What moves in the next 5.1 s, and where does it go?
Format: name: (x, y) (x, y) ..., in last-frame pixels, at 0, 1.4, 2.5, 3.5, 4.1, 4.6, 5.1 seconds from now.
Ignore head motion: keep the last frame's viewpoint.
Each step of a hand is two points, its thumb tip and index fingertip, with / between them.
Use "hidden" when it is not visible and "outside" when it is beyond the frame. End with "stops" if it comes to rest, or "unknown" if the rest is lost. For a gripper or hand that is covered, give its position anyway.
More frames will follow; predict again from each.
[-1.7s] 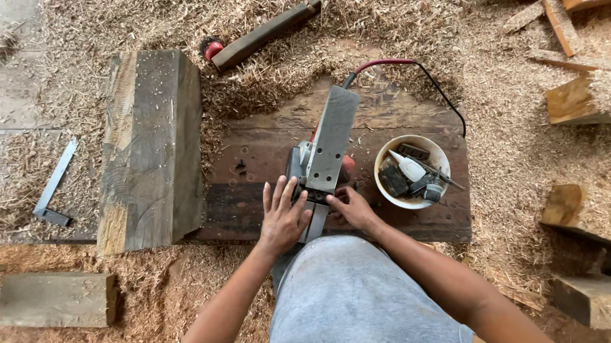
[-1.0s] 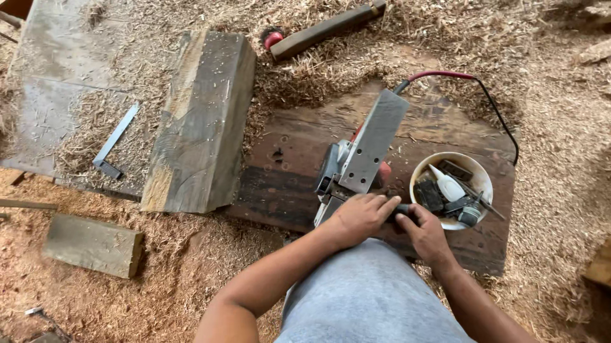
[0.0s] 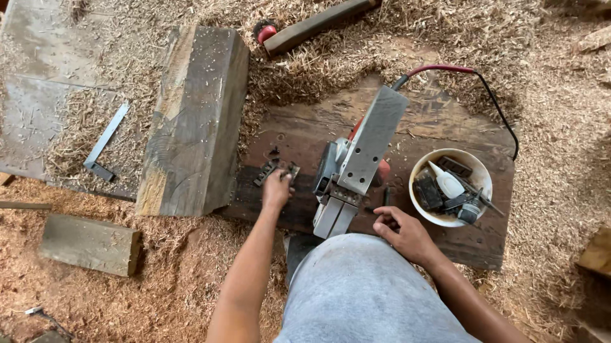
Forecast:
left hand: (290, 176)/(289, 173) (331, 182)/(333, 165) (340, 193)/(334, 188) (343, 197)/(342, 193) (333, 194)/(334, 189) stops
right hand: (376, 227)/(377, 213) (379, 230)/(381, 216) (357, 203)/(359, 198) (357, 206)/(356, 199) (349, 202)/(350, 197) (344, 206)/(347, 199) (346, 208)/(347, 201)

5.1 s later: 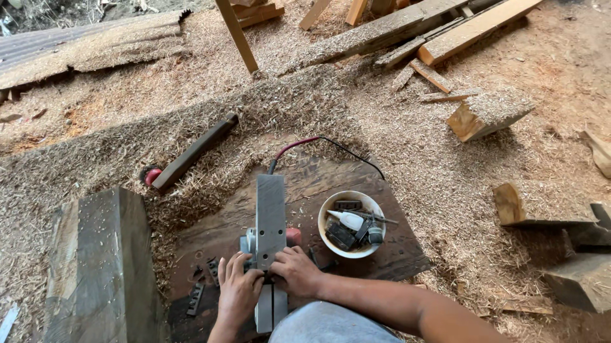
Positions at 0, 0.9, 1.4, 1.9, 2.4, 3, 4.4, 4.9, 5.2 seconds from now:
left hand: (262, 279)/(261, 272) (263, 281)/(262, 271) (264, 280)/(260, 272) (262, 277)/(257, 269) (262, 276)/(254, 270) (257, 277)/(254, 271) (266, 268)/(265, 261) (267, 264)/(264, 256) (270, 265)/(262, 256)
right hand: (276, 283)/(272, 275) (275, 280)/(277, 273) (275, 281)/(277, 273) (284, 280)/(283, 273) (284, 280)/(284, 272) (284, 279)/(281, 272) (289, 265)/(287, 253) (287, 260)/(286, 254) (288, 261)/(283, 257)

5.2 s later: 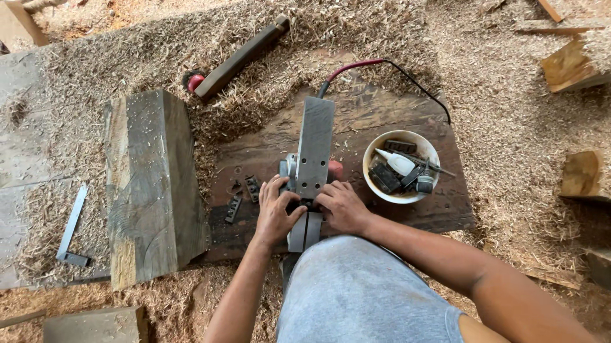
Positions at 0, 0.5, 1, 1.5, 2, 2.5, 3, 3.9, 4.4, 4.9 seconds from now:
left hand: (303, 211)/(295, 201) (302, 208)/(296, 201) (301, 212)/(298, 201) (299, 212)/(298, 203) (300, 212)/(298, 200) (301, 211)/(295, 204) (301, 210)/(299, 202) (299, 212)/(301, 202) (295, 208)/(286, 202) (282, 215)/(279, 210)
right hand: (321, 211)/(317, 206) (323, 212)/(318, 204) (312, 210)/(309, 200) (311, 212)/(309, 200) (310, 213)/(312, 202) (311, 213)/(316, 203) (311, 212)/(314, 204) (313, 213)/(310, 202) (313, 213)/(306, 198) (310, 209)/(306, 209)

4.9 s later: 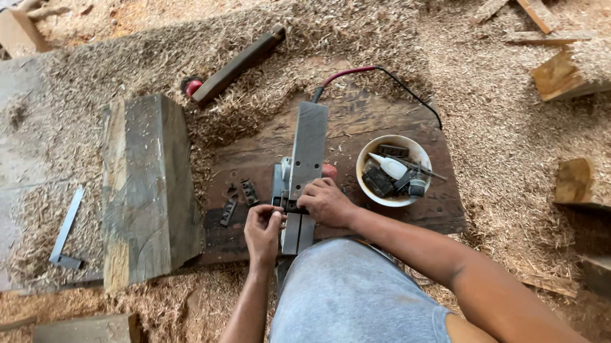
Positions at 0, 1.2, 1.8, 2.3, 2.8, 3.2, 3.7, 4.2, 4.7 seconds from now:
dark blade clamp plate with bolts: (295, 206) (295, 206) (295, 206) (295, 206) (295, 206) (295, 206) (295, 206) (311, 209) (343, 211)
flat metal planer blade: hidden hidden hidden hidden hidden hidden hidden (312, 212) (343, 214)
left hand: (277, 213)/(274, 208) (269, 210)/(286, 214) (276, 202)/(267, 198) (276, 202)/(266, 196) (273, 203)/(264, 198) (273, 201)/(264, 197) (282, 211)/(295, 217) (299, 223)/(297, 207) (327, 215)/(325, 213)
right hand: (305, 207)/(301, 207) (294, 204)/(295, 196) (309, 219)/(308, 207) (308, 215)/(313, 204) (307, 216)/(312, 207) (309, 217)/(307, 206) (308, 208)/(306, 198) (326, 203)/(326, 201) (353, 212)/(351, 212)

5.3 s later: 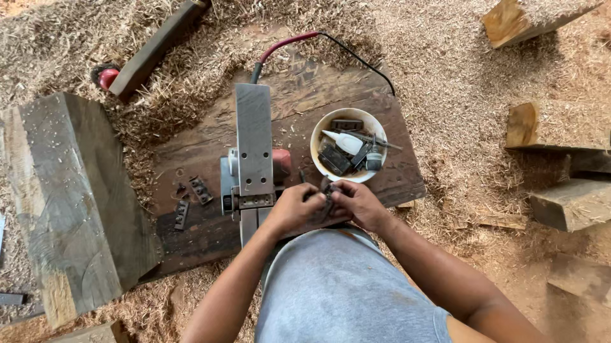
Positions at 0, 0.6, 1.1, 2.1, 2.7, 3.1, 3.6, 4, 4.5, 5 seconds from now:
dark blade clamp plate with bolts: (325, 193) (302, 109) stops
flat metal planer blade: (328, 198) (355, 171) (353, 175) (372, 188) (313, 190) (306, 193) (298, 204) (272, 207) (282, 203) (294, 197)
dark blade-setting gauge block: (334, 159) (334, 159) (334, 159) (332, 164) (305, 189) (301, 190) (288, 200) (265, 205) (264, 191) (288, 199)
stubby black and grey screwdriver: (374, 160) (374, 160) (374, 160) (374, 160) (374, 160) (374, 160) (374, 160) (340, 166) (343, 167) (352, 225)
left hand: (321, 196)/(316, 199) (300, 111)/(298, 117) (302, 121)/(306, 106) (333, 169)/(329, 153) (290, 166)/(307, 174) (283, 166)/(305, 172) (277, 172)/(304, 174) (258, 176)/(279, 192) (262, 166)/(273, 179) (272, 170)/(302, 184)
right hand: (334, 193)/(327, 193) (362, 158)/(356, 159) (359, 166)/(352, 165) (380, 190)/(375, 183) (317, 192)/(312, 169) (309, 223)/(306, 192) (298, 227)/(297, 198) (337, 177)/(356, 151) (343, 172)/(348, 153) (347, 214)/(325, 207)

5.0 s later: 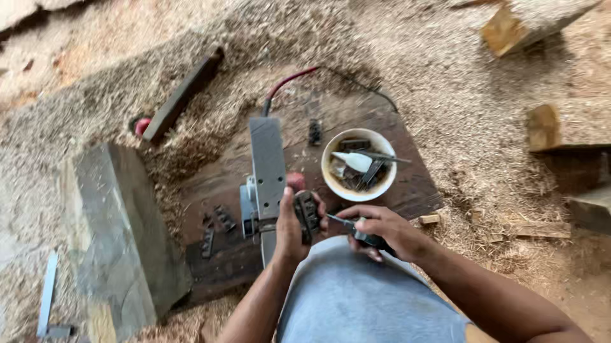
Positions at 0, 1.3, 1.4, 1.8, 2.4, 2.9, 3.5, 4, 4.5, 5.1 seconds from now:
flat metal planer blade: (308, 213) (315, 228) (314, 233) (314, 257) (314, 266) (312, 243) (291, 244) (299, 248) (309, 265) (311, 285)
dark blade-setting gauge block: (305, 216) (311, 227) (310, 234) (310, 257) (310, 265) (309, 242) (287, 246) (294, 248) (303, 265) (305, 284)
stubby black and grey screwdriver: (369, 237) (365, 248) (363, 254) (366, 266) (362, 267) (359, 266) (356, 264) (356, 267) (366, 279) (361, 277)
left hand: (285, 190)/(315, 200) (313, 233)/(323, 221) (318, 244)/(324, 231) (318, 264)/(324, 248) (318, 275)/(321, 261) (312, 246)/(320, 242) (269, 237)/(295, 231) (280, 242)/(305, 235) (307, 276)/(317, 258) (315, 297)/(320, 275)
right hand: (359, 225)/(339, 220) (352, 235)/(330, 236) (351, 245)/(331, 245) (349, 268)/(331, 268) (349, 283)/(341, 279) (351, 265)/(333, 243) (342, 237)/(320, 252) (340, 243)/(322, 260) (342, 271)/(338, 287) (347, 290)/(352, 300)

